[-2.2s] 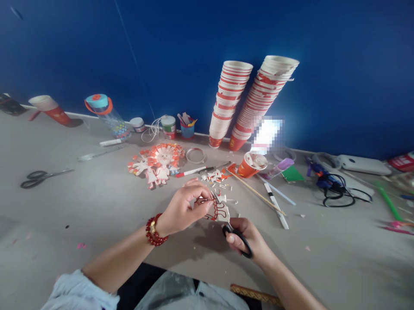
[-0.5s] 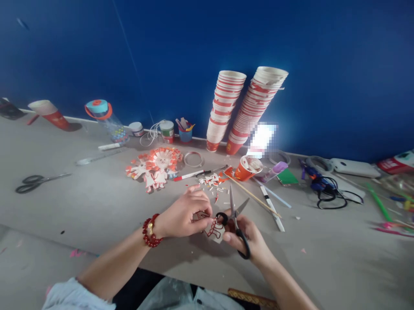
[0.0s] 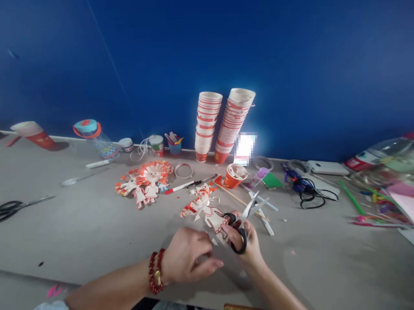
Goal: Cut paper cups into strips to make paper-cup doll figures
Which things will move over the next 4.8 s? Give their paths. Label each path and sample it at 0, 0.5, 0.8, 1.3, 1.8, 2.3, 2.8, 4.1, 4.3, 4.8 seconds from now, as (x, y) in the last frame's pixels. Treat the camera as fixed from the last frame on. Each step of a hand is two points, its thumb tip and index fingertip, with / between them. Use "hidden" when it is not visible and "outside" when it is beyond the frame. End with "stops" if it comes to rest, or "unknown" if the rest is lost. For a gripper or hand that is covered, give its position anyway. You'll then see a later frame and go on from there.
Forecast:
black-handled scissors: (242, 222) (222, 230) (215, 233) (215, 233) (215, 233) (219, 230) (235, 256) (229, 258) stops
red and white paper-cup doll: (209, 214) (196, 207) (193, 206) (193, 206) (192, 208) (191, 205) (192, 206) (200, 219) stops
left hand: (218, 259)/(212, 257) (201, 213)/(200, 216) (197, 209)/(197, 214) (198, 211)/(198, 215) (198, 211)/(198, 215) (195, 209)/(193, 213) (193, 208)/(185, 216) (202, 225)/(204, 229) (202, 224)/(202, 230) (203, 227)/(201, 233)
right hand: (221, 226)/(228, 224) (215, 239)/(211, 239) (211, 248)/(212, 248) (211, 247)/(214, 249) (210, 246)/(215, 249) (214, 239)/(219, 245) (234, 276)/(254, 272) (227, 278)/(248, 268) stops

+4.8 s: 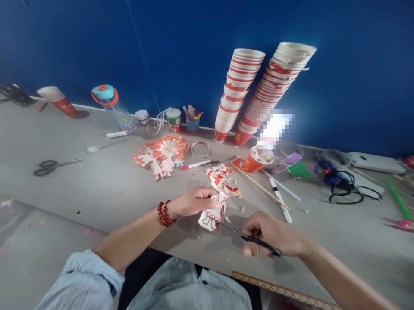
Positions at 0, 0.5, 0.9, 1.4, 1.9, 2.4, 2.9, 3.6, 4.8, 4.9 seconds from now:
black-handled scissors: (245, 237) (244, 236) (245, 237) (245, 237) (243, 235) (242, 232) (239, 231) (238, 226) (237, 222) (237, 222)
red and white paper-cup doll: (218, 199) (218, 200) (218, 200) (218, 201) (217, 192) (214, 185) (213, 185) (210, 181) (208, 178) (208, 178)
left hand: (221, 204)/(217, 210) (221, 206)/(218, 211) (222, 209)/(221, 214) (221, 209)/(218, 215) (219, 198)/(210, 204) (215, 191)/(204, 198) (214, 191)/(205, 199) (213, 189)/(211, 192) (212, 187)/(211, 190) (212, 187)/(211, 189)
right hand: (240, 252)/(265, 248) (240, 253)/(265, 241) (241, 256)/(264, 240) (242, 256)/(264, 238) (243, 253)/(258, 243) (243, 247)/(252, 249) (238, 246)/(248, 246) (238, 240)/(246, 240) (235, 232)/(243, 235) (235, 232)/(243, 234)

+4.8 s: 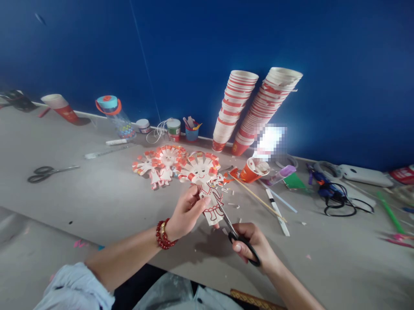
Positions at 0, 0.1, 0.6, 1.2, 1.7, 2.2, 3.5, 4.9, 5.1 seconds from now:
black-handled scissors: (234, 234) (234, 234) (233, 232) (243, 226) (241, 212) (242, 213) (248, 211) (268, 206) (249, 206)
red and white paper-cup doll: (206, 189) (206, 189) (206, 188) (205, 186) (211, 196) (212, 196) (211, 192) (215, 226) (212, 232)
right hand: (233, 246)/(241, 249) (233, 246)/(241, 248) (231, 246)/(244, 245) (243, 244)/(236, 240) (224, 220)/(225, 217) (224, 222)/(227, 219) (231, 217)/(228, 216) (250, 217)/(250, 214) (238, 216)/(241, 214)

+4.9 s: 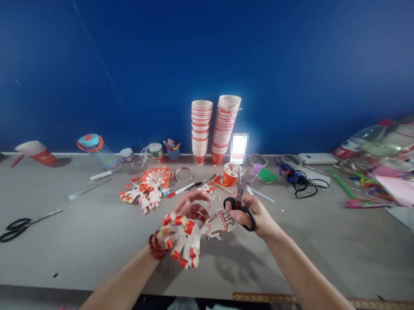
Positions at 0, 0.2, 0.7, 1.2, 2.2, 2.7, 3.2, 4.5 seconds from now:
black-handled scissors: (240, 201) (227, 206) (228, 209) (222, 225) stops
right hand: (228, 215)/(229, 212) (220, 217)/(223, 214) (221, 212)/(225, 220) (217, 230)/(223, 238) (218, 232)/(231, 235) (218, 234)/(234, 234) (218, 233)/(236, 232) (217, 234)/(231, 234)

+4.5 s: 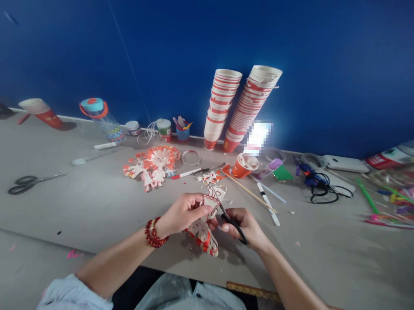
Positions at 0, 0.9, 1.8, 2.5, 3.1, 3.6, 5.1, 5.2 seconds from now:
black-handled scissors: (228, 219) (227, 219) (226, 220) (228, 223) (230, 224) stops
red and white paper-cup doll: (206, 220) (208, 221) (212, 224) (218, 226) (222, 232) (221, 237) (224, 235) (225, 235)
left hand: (213, 207)/(215, 216) (215, 208)/(217, 217) (212, 203)/(209, 207) (214, 206)/(216, 207) (217, 209)/(220, 209) (217, 212)/(220, 214) (217, 212)/(218, 221) (217, 212)/(218, 220)
right hand: (221, 227)/(234, 228) (221, 225)/(222, 229) (222, 226)/(226, 232) (225, 228)/(225, 233) (228, 228)/(217, 236) (231, 240)/(216, 243) (213, 228)/(210, 240) (213, 228)/(211, 240)

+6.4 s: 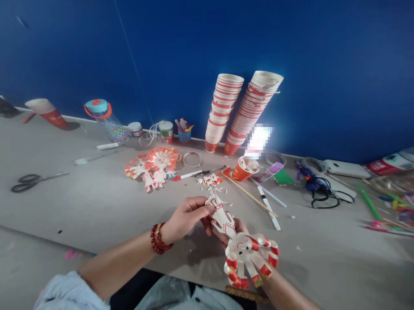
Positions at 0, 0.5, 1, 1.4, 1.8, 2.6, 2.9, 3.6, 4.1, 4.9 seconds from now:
black-handled scissors: hidden hidden hidden (223, 223) (223, 224) (225, 225) (225, 224) (226, 227) (228, 226) (234, 221)
red and white paper-cup doll: (232, 234) (232, 233) (224, 234) (196, 228) (195, 227) (193, 227) (191, 226) (188, 227) (190, 221) (193, 209)
left hand: (215, 207)/(218, 215) (215, 207)/(218, 216) (210, 204)/(213, 212) (206, 199)/(204, 203) (208, 204)/(206, 208) (208, 206)/(205, 210) (208, 206)/(204, 211) (207, 208)/(199, 211) (200, 194)/(203, 205) (212, 210)/(215, 221)

